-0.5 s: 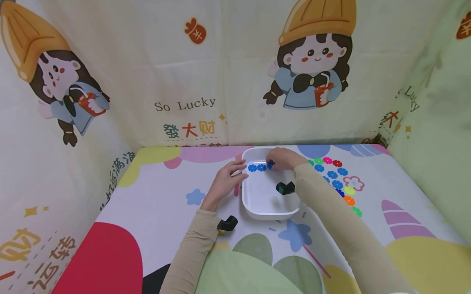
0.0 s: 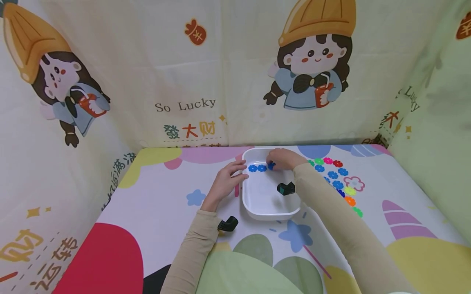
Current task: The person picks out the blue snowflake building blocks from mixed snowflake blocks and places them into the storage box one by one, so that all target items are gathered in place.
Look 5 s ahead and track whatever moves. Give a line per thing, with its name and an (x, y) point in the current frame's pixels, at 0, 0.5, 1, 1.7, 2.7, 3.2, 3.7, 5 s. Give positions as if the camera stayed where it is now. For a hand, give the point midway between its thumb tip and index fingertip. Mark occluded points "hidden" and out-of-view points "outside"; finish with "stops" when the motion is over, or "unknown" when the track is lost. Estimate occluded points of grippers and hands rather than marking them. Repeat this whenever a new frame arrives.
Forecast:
right hand: (270, 169) (271, 169) (271, 169) (288, 157) (310, 173) (306, 178) (300, 178) (299, 178)

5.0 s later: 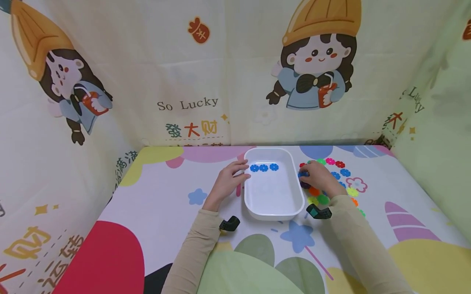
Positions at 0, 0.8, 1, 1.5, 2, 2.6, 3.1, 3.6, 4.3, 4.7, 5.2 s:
blue snowflake block: (302, 174) (303, 174) (303, 174) (307, 165) (293, 149) (264, 158) (259, 166) (255, 172) stops
right hand: (301, 178) (301, 178) (301, 179) (304, 169) (290, 154) (262, 159) (258, 169) (253, 174) stops

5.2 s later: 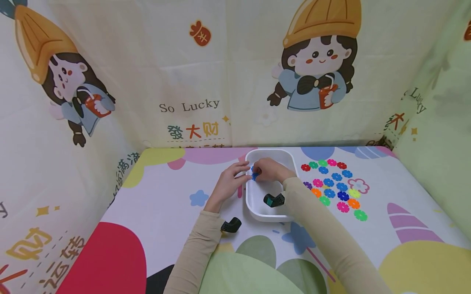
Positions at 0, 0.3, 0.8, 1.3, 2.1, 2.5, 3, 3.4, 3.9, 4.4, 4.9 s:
blue snowflake block: (328, 182) (328, 182) (328, 182) (328, 182) (328, 182) (328, 182) (328, 181) (329, 180) (329, 181) (328, 173) (304, 160)
right hand: (254, 177) (254, 177) (256, 172) (281, 161) (327, 177) (330, 183) (328, 184) (328, 184) (327, 186) (326, 177) (304, 164)

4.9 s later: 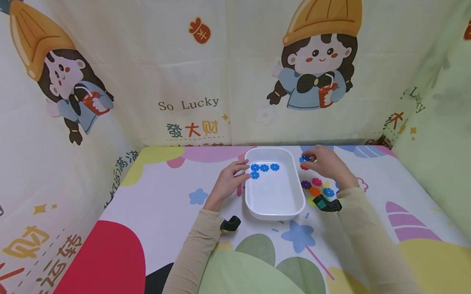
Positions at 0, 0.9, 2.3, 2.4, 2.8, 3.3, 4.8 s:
blue snowflake block: (304, 159) (266, 162) (264, 173) stops
right hand: (303, 163) (265, 164) (264, 176) (264, 177) (264, 176) (264, 175) (324, 165)

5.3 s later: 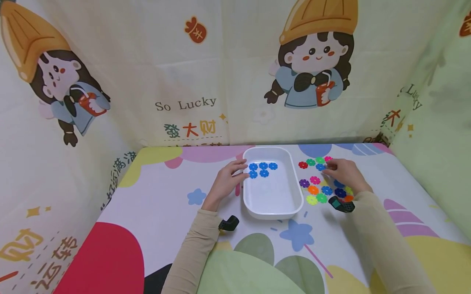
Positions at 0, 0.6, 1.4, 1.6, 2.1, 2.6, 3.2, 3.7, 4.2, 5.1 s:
blue snowflake block: (320, 167) (319, 166) (320, 167) (320, 167) (320, 167) (319, 165) (299, 150) (274, 149) (270, 160) (271, 169)
right hand: (326, 170) (321, 168) (318, 170) (317, 170) (317, 172) (316, 170) (296, 154) (270, 153) (267, 163) (271, 173)

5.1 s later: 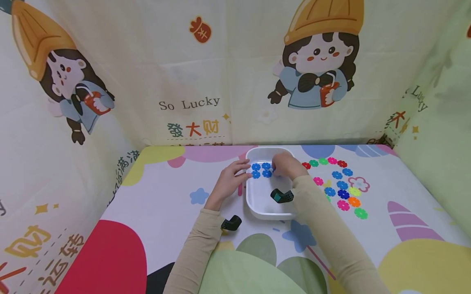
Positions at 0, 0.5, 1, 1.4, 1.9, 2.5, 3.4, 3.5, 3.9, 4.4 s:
right hand: (274, 173) (275, 175) (276, 174) (276, 173) (274, 167) (307, 164) (335, 191) (334, 192) (330, 194) (331, 196)

